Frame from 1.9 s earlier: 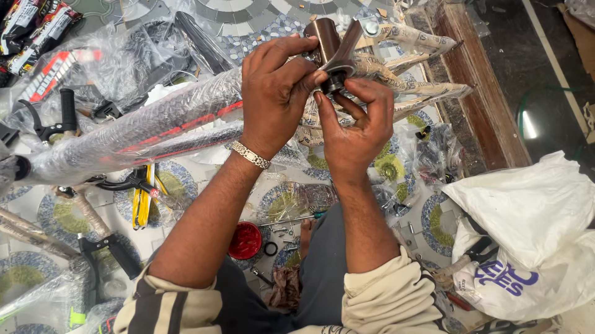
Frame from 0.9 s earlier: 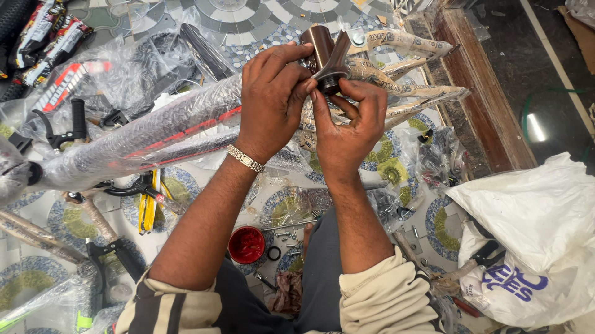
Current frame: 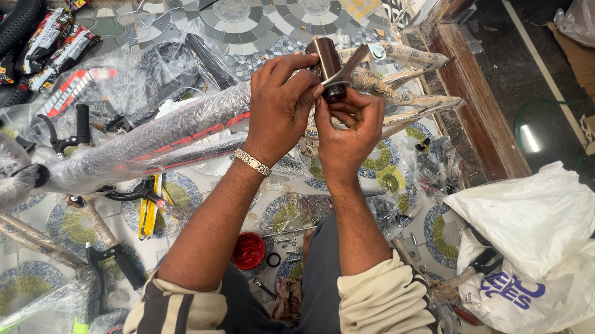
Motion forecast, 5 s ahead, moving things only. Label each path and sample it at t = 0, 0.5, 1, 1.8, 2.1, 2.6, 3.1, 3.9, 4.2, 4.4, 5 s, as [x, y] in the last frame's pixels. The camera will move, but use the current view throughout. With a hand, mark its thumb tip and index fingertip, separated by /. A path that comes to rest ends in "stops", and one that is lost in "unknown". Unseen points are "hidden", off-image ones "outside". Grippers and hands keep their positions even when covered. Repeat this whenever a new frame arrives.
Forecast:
black threaded bottom bracket cup: [335, 93] [333, 91] [333, 89] [331, 85] [329, 85] [327, 78] [327, 64] [316, 90] [314, 85] [311, 86] [310, 123]
dark metal bracket with silver tab: [350, 67] [347, 65] [344, 61] [343, 56] [341, 58] [332, 50] [329, 37] [321, 68] [320, 63] [310, 64] [313, 103]
wrapped bicycle frame: [233, 104] [233, 104] [233, 104] [233, 104] [233, 104] [233, 104] [233, 104] [222, 105] [222, 96] [211, 99] [200, 129]
left hand: [322, 89]/[315, 86] [320, 86]/[312, 86] [319, 85]/[311, 83] [318, 82]/[309, 78] [317, 81]/[308, 76] [309, 74]/[302, 68] [309, 61]/[305, 54] [302, 86]/[297, 81] [298, 82]/[292, 71] [296, 82]/[291, 29] [309, 123]/[300, 66]
right hand: [321, 99]/[344, 93] [321, 100]/[345, 93] [322, 96]/[343, 93] [319, 94]/[341, 87] [316, 94]/[340, 86] [316, 86]/[331, 85] [316, 73]/[331, 73] [310, 89]/[320, 94] [303, 91]/[319, 89] [300, 92]/[317, 86] [300, 132]/[315, 127]

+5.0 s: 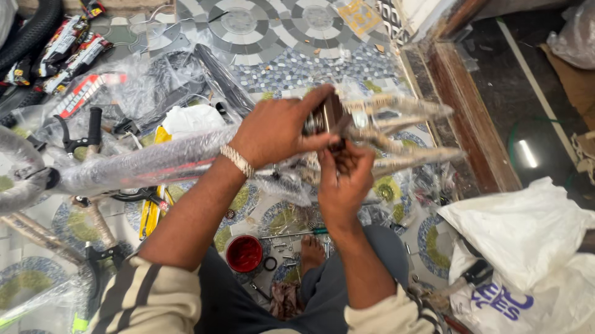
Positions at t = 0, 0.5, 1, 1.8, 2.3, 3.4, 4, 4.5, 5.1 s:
black threaded bottom bracket cup: [336, 144] [331, 192] [328, 203] [332, 200] [333, 197] [332, 189] stops
dark metal bracket with silver tab: [340, 124] [334, 173] [334, 185] [345, 196] [342, 211] [346, 179] [345, 179] [341, 175] [340, 174]
wrapped bicycle frame: [226, 147] [223, 184] [226, 190] [231, 177] stops
left hand: [338, 144]/[328, 88] [320, 188]/[331, 142] [310, 193]/[326, 172] [311, 195]/[318, 187] [314, 207]/[316, 200] [314, 190]/[319, 178] [316, 191]/[319, 178] [314, 188]/[319, 176] [316, 186]/[320, 175]
right hand: [326, 152]/[340, 147] [315, 197]/[337, 194] [312, 204]/[339, 204] [317, 202]/[338, 203] [318, 204]/[341, 208] [317, 194]/[338, 195] [321, 195]/[328, 195] [315, 197]/[327, 194] [318, 193]/[326, 195]

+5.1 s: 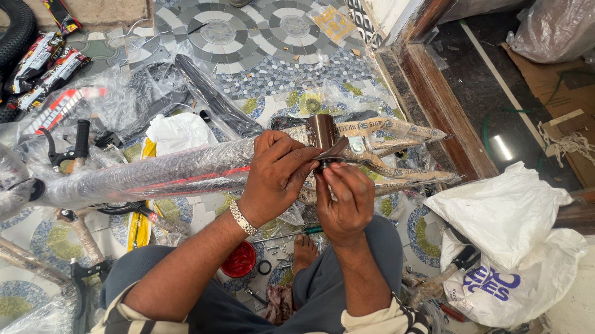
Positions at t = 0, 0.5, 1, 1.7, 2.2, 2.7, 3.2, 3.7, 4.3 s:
right hand: [316, 172]/[324, 171] [321, 173]/[329, 169] [312, 177]/[316, 172] [306, 179]/[341, 167] [312, 174]/[332, 171] [313, 176]/[333, 172] [313, 177]/[330, 175] [310, 179]/[343, 171] [313, 174]/[332, 169]

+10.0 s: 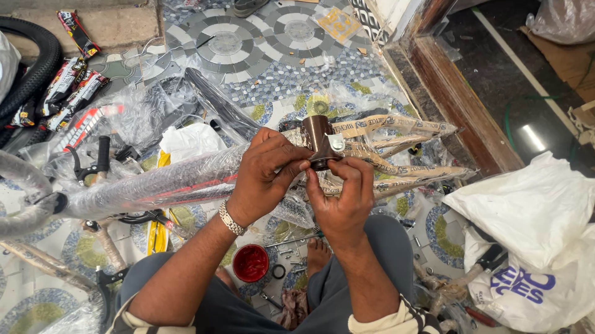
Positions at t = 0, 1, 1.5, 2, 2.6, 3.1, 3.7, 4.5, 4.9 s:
black threaded bottom bracket cup: [323, 163] [314, 171] [309, 178] [304, 186] stops
dark metal bracket with silver tab: [324, 148] [315, 158] [309, 167] [304, 172] stops
left hand: [309, 166]/[308, 155] [294, 174]/[296, 165] [289, 185]/[290, 175] [288, 189]/[288, 180] [289, 190]/[289, 181] [288, 189]/[289, 179] stops
right hand: [311, 171]/[334, 164] [304, 179]/[325, 176] [310, 183]/[319, 183] [291, 199]/[319, 190] [303, 205]/[316, 190] [310, 188]/[312, 189] [293, 192]/[306, 189] [314, 186]/[320, 184] [295, 191]/[307, 191]

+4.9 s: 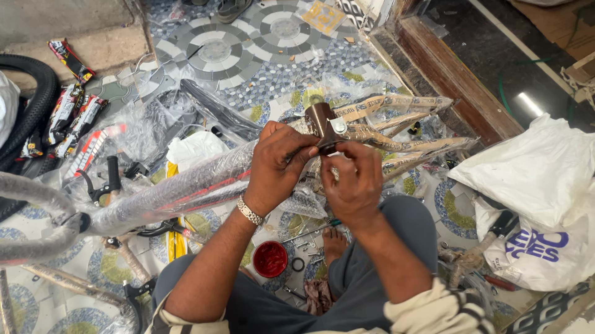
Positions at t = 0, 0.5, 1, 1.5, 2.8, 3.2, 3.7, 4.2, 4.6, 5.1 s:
dark metal bracket with silver tab: [331, 134] [330, 134] [330, 131] [331, 132] [300, 154] [295, 154] [288, 153] [282, 153] [323, 146] [332, 139]
flat dark metal wrench: hidden hidden hidden hidden hidden hidden [373, 283] [378, 279] [407, 258] [459, 179]
left hand: [316, 151]/[316, 140] [316, 152]/[318, 141] [315, 151]/[314, 141] [317, 150]/[317, 139] [304, 173]/[296, 169] [410, 235]/[405, 228] [427, 229]/[422, 222] [290, 161]/[282, 158] [318, 161]/[312, 150] [321, 158]/[318, 149]
right hand: [321, 157]/[336, 153] [349, 154]/[334, 156] [323, 153]/[352, 146] [326, 153]/[356, 145] [417, 232]/[429, 231] [418, 272]/[421, 270] [369, 279]/[384, 264] [372, 275]/[383, 261] [404, 243]/[406, 243] [594, 175]/[560, 168]

